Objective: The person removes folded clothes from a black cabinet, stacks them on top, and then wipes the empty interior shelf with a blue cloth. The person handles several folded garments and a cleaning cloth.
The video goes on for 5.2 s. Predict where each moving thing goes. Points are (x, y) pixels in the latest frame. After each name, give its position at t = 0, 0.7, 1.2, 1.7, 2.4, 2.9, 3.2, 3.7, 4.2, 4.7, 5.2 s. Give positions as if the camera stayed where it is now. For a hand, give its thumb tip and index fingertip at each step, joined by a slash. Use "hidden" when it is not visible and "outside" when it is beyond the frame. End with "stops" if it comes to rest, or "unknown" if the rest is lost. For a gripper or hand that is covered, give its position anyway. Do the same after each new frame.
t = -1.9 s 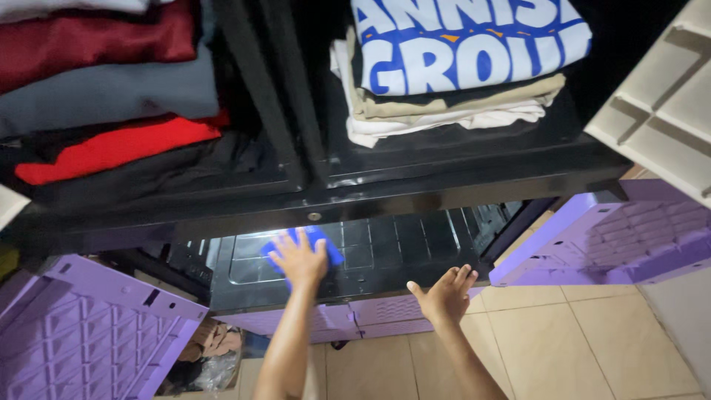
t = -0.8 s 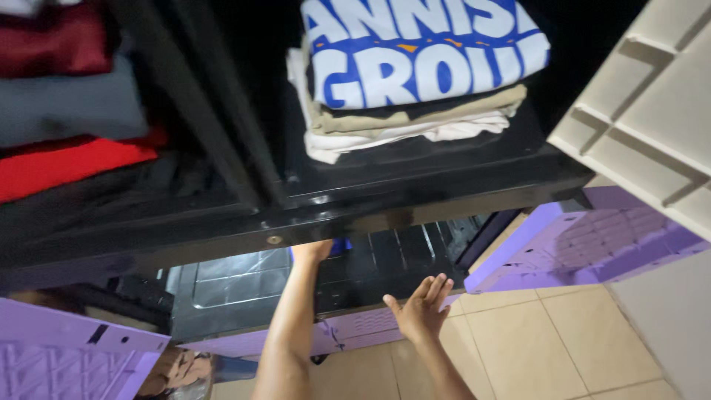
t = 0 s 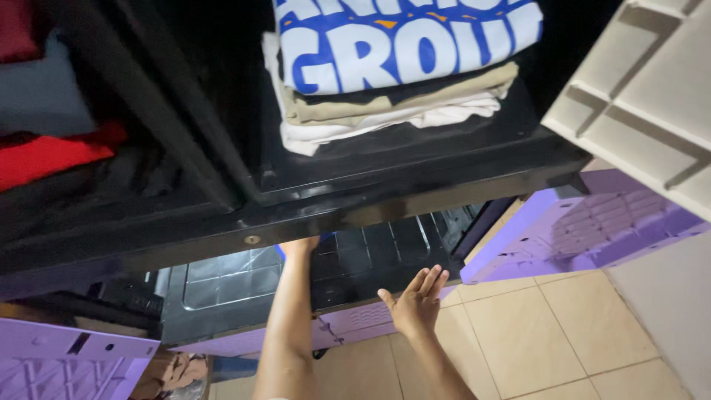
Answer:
blue cleaning cloth: (306, 240) (385, 247) (265, 264) (209, 311) (213, 278) (217, 270) (217, 295) (257, 304) (257, 308) (222, 290) (344, 262)
left hand: (318, 213)/(304, 204) (402, 255)/(399, 227) (283, 267)/(271, 242) (226, 305)/(180, 303) (229, 277)/(194, 261) (236, 267)/(205, 250) (236, 293)/(203, 277) (285, 306)/(261, 282) (275, 314)/(264, 289) (242, 288)/(221, 267) (363, 266)/(354, 238)

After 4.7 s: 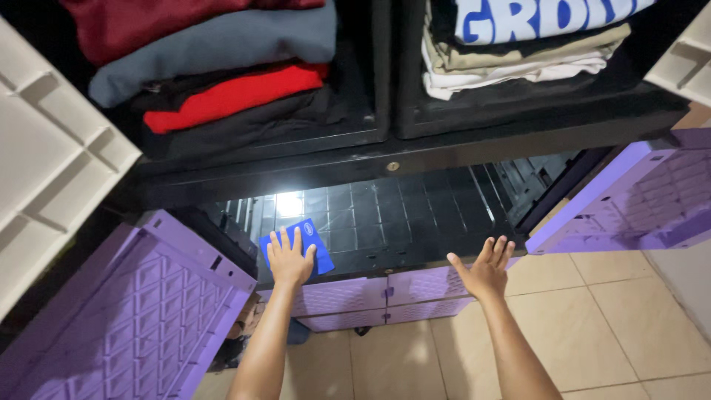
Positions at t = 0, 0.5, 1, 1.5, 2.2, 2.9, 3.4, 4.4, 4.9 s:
blue cleaning cloth: (297, 248) (408, 230) (467, 217) (350, 233) (318, 226) (462, 200) (434, 220) (309, 226) (371, 203)
left hand: (315, 247)/(296, 228) (427, 234)/(417, 209) (487, 226)/(481, 201) (369, 234)/(357, 211) (339, 221)/(320, 204) (481, 197)/(469, 180) (447, 232)/(443, 204) (328, 225)/(306, 206) (391, 201)/(369, 187)

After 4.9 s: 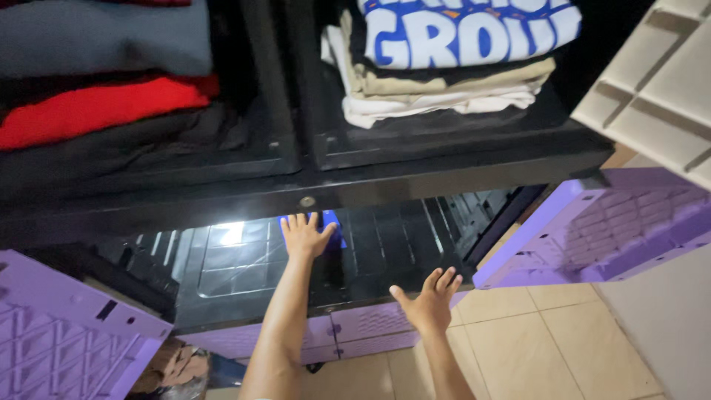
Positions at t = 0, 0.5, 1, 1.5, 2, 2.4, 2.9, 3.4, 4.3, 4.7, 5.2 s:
blue cleaning cloth: (314, 228) (401, 222) (374, 252) (253, 272) (247, 239) (293, 228) (274, 275) (266, 232) (284, 262) (294, 228) (370, 242)
left hand: (335, 226)/(314, 210) (416, 223)/(405, 202) (382, 263)/(384, 238) (275, 275)/(262, 246) (265, 240)/(243, 219) (306, 226)/(292, 210) (292, 280)/(282, 250) (285, 231)/(266, 218) (305, 272)/(291, 242) (306, 224)/(290, 209) (389, 254)/(382, 225)

